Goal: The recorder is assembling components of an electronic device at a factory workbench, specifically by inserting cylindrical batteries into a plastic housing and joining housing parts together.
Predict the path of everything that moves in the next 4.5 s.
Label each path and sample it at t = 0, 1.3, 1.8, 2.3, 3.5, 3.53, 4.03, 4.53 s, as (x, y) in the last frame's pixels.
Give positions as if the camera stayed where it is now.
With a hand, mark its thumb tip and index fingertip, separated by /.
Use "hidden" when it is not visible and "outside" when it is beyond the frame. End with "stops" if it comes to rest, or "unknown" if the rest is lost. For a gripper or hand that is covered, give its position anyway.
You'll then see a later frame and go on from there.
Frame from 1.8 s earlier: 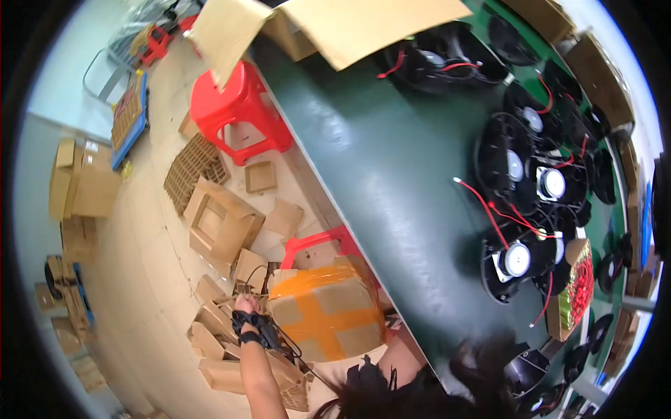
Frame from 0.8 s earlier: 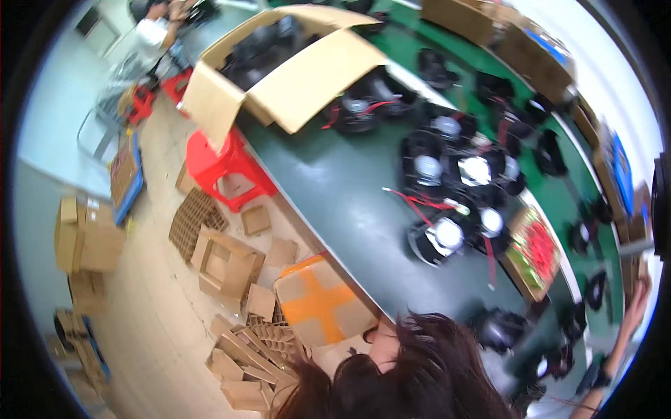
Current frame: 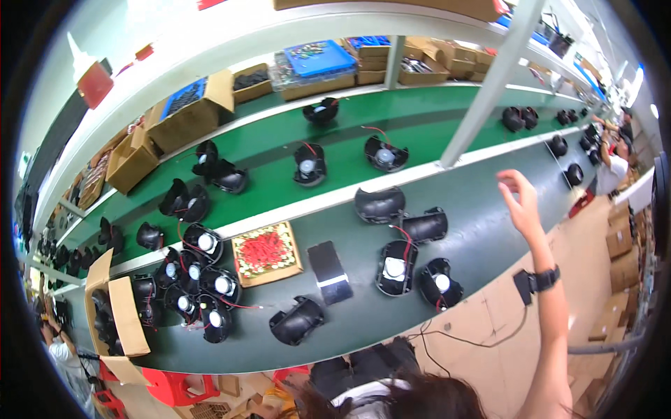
black housing with speaker and red wire: (386, 154) (297, 323) (166, 350) (172, 328) stops
black housing with speaker and red wire: (309, 164) (309, 164) (309, 164) (332, 162) (307, 210) stops
black housing with speaker and red wire: (322, 111) (322, 111) (322, 111) (322, 111) hidden hidden (401, 159) (339, 212)
left hand: (268, 392)/(268, 399) (231, 337)/(256, 323) (157, 360)/(167, 348) (164, 349)/(188, 354) (204, 358)/(213, 363) (204, 357)/(213, 362) (218, 374)/(222, 376) (224, 387)/(233, 393)
right hand: (498, 185)/(498, 173) (310, 298)/(320, 302) (285, 266)/(284, 261) (345, 153)/(363, 151) (377, 149)/(381, 143) (378, 147)/(382, 141) (370, 142)/(369, 140) (357, 207)/(344, 197)

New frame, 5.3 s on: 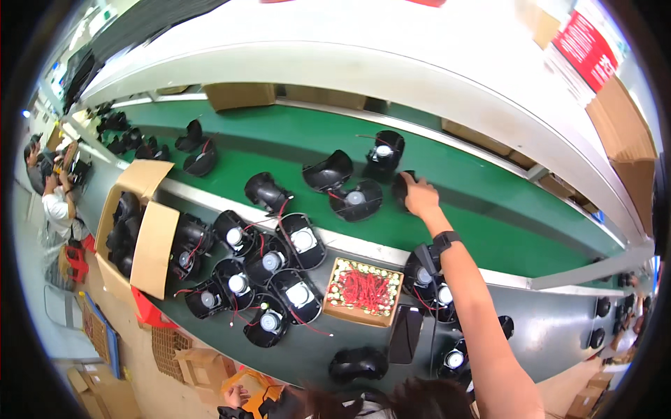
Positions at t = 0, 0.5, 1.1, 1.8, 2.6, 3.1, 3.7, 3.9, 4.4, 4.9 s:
empty black plastic shell: (405, 190) (462, 262) (391, 373) (399, 369) (438, 372) (535, 326) (496, 318) (506, 308) (519, 307) (519, 307)
empty black plastic shell: (359, 366) (359, 366) (359, 366) (359, 366) (398, 359) (528, 331) (486, 335) (487, 322) (499, 301) (499, 301)
black housing with speaker and red wire: (385, 153) (385, 153) (385, 153) (385, 153) (385, 153) (385, 153) (385, 153) (385, 153) (419, 168) (411, 189)
left hand: (235, 384)/(241, 386) (229, 369)/(234, 372) (262, 351)/(268, 350) (330, 391)/(353, 371) (379, 393)/(390, 389) (387, 384)/(401, 379) (350, 371)/(357, 363) (335, 369)/(342, 361) (290, 373)/(293, 364) (259, 377)/(258, 372)
right hand: (404, 198)/(407, 177) (477, 271)/(470, 253) (398, 377)/(415, 359) (394, 374)/(415, 354) (423, 381)/(421, 365) (533, 341)/(540, 330) (490, 333)/(514, 300) (501, 323)/(517, 286) (430, 169)/(435, 176) (424, 198)/(422, 198)

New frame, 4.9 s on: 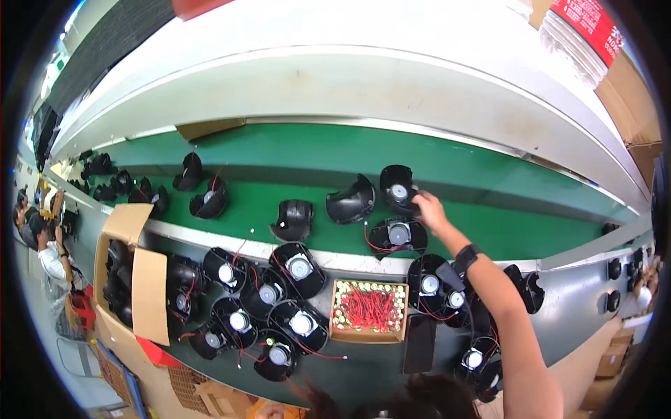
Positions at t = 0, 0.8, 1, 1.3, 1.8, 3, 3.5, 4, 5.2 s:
black housing with speaker and red wire: (398, 191) (415, 193) (413, 186) (224, 276) (232, 288) hidden (230, 290) stops
black housing with speaker and red wire: (397, 236) (401, 236) (393, 260) (235, 332) (245, 329) stops
empty black plastic shell: (350, 200) (350, 200) (350, 200) (350, 200) (384, 212) (138, 253) (114, 259) stops
black housing with speaker and red wire: (209, 199) (209, 199) (209, 199) (209, 199) (209, 199) (209, 199) (209, 199) (250, 202) (194, 302)
left hand: (281, 409)/(280, 404) (283, 414)/(285, 408) (251, 403)/(252, 400) (188, 323)/(181, 305) (218, 293)/(215, 279) (141, 311)/(124, 300) stops
right hand: (414, 198)/(412, 197) (424, 208)/(427, 203) (425, 214)/(426, 200) (249, 285)/(248, 264) (354, 217)/(366, 195) (137, 231)/(143, 213) (98, 278)/(90, 267) (268, 180)/(281, 177) (203, 217)/(207, 203)

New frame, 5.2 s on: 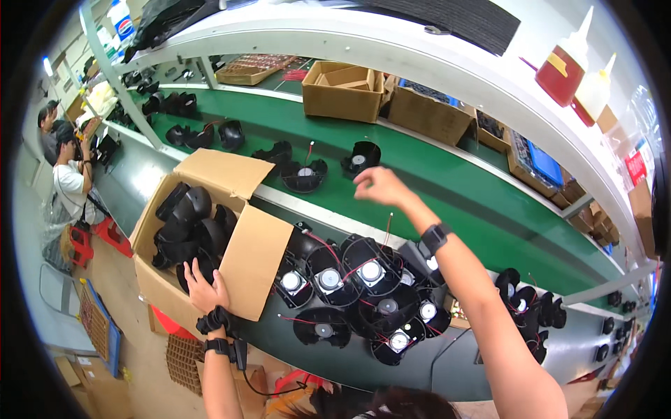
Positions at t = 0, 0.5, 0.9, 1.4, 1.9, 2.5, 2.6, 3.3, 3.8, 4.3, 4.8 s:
black housing with speaker and red wire: (361, 159) (363, 166) (318, 217) (294, 271) stops
empty black plastic shell: (232, 134) (232, 134) (232, 134) (232, 134) (232, 134) (248, 134) (254, 127) (199, 97) (190, 187) (189, 206) (189, 206)
empty black plastic shell: (274, 156) (274, 156) (274, 156) (274, 156) (274, 156) (274, 156) (257, 143) (186, 135) (231, 233) (220, 214) (226, 202)
black housing with speaker and red wire: (304, 175) (304, 175) (304, 175) (304, 175) (304, 175) (304, 175) (304, 175) (304, 175) (304, 175) (304, 175) (350, 194)
left hand: (213, 272)/(193, 258) (215, 277)/(195, 262) (236, 286)/(203, 263) (242, 291)/(211, 266) (258, 299)/(249, 279) (262, 307)/(251, 293) (264, 311)/(255, 294) (261, 306)/(259, 288) (259, 306)/(256, 288) (255, 307)/(255, 287) (241, 284)/(243, 271)
right hand: (357, 195)/(357, 183) (369, 164)/(384, 168) (332, 216)/(346, 196) (298, 207)/(315, 206) (276, 151)/(268, 144) (271, 152)/(267, 152) (276, 144)/(272, 140) (235, 129)/(234, 125) (225, 199)/(216, 196) (220, 194)/(209, 181) (369, 193)/(374, 200)

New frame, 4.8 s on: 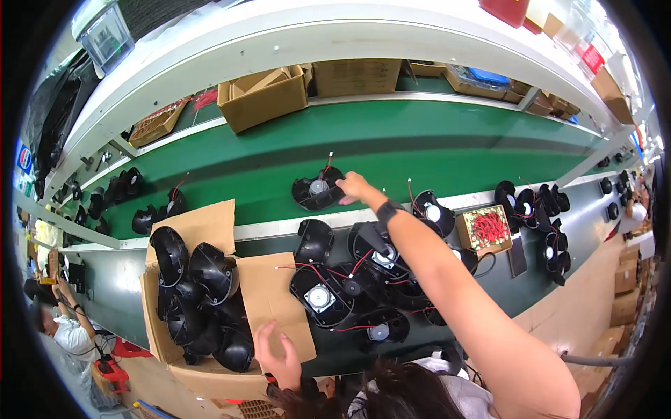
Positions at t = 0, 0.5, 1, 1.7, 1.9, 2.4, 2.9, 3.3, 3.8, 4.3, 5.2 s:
black housing with speaker and red wire: (319, 189) (360, 280) (402, 328) (399, 322) (403, 326) (413, 308) (421, 305) (445, 286) (461, 296) (464, 300) (476, 335)
green cylindrical battery with red wire: hidden hidden hidden hidden hidden (511, 248) (544, 257) (535, 313) (488, 312) (485, 313) (481, 337)
left hand: (280, 338)/(274, 327) (316, 336)/(335, 277) (378, 332)/(398, 306) (383, 332)/(397, 305) (388, 332)/(397, 309) (402, 314)/(409, 292) (414, 310)/(416, 285) (460, 320)/(436, 273) (482, 320)/(443, 274) (484, 322)/(455, 278) (487, 339)/(478, 301)
right hand: (337, 179)/(344, 182) (413, 263)/(407, 264) (498, 252)/(497, 248) (479, 251)/(482, 246) (481, 249)/(484, 245) (513, 245)/(505, 251) (546, 248)/(538, 253) (532, 318)/(539, 300) (491, 320)/(501, 309) (485, 321)/(493, 311) (497, 332)/(498, 293)

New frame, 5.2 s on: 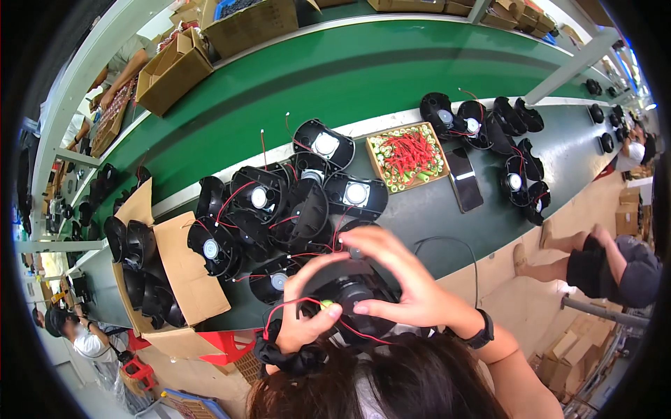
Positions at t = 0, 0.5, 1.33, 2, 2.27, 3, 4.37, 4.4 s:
black housing with speaker and red wire: (348, 299) (363, 223) (352, 244) (317, 261) (322, 264) (392, 310) (378, 338) (378, 340)
green cylindrical battery with red wire: (327, 307) (383, 189) (372, 214) (309, 225) (327, 232) hidden hidden hidden
left hand: (344, 310)/(343, 254) (318, 285)/(315, 212) (305, 250)/(326, 226) (324, 275)/(287, 222) (335, 291)/(294, 228) (390, 312)/(360, 248) (383, 345)/(370, 277) (382, 346)/(370, 279)
right hand: (357, 303)/(347, 248) (379, 215)/(367, 205) (364, 251)/(355, 249) (370, 286)/(361, 279) (364, 295)/(365, 287) (403, 320)/(384, 297) (415, 325)/(422, 317) (414, 329)/(418, 321)

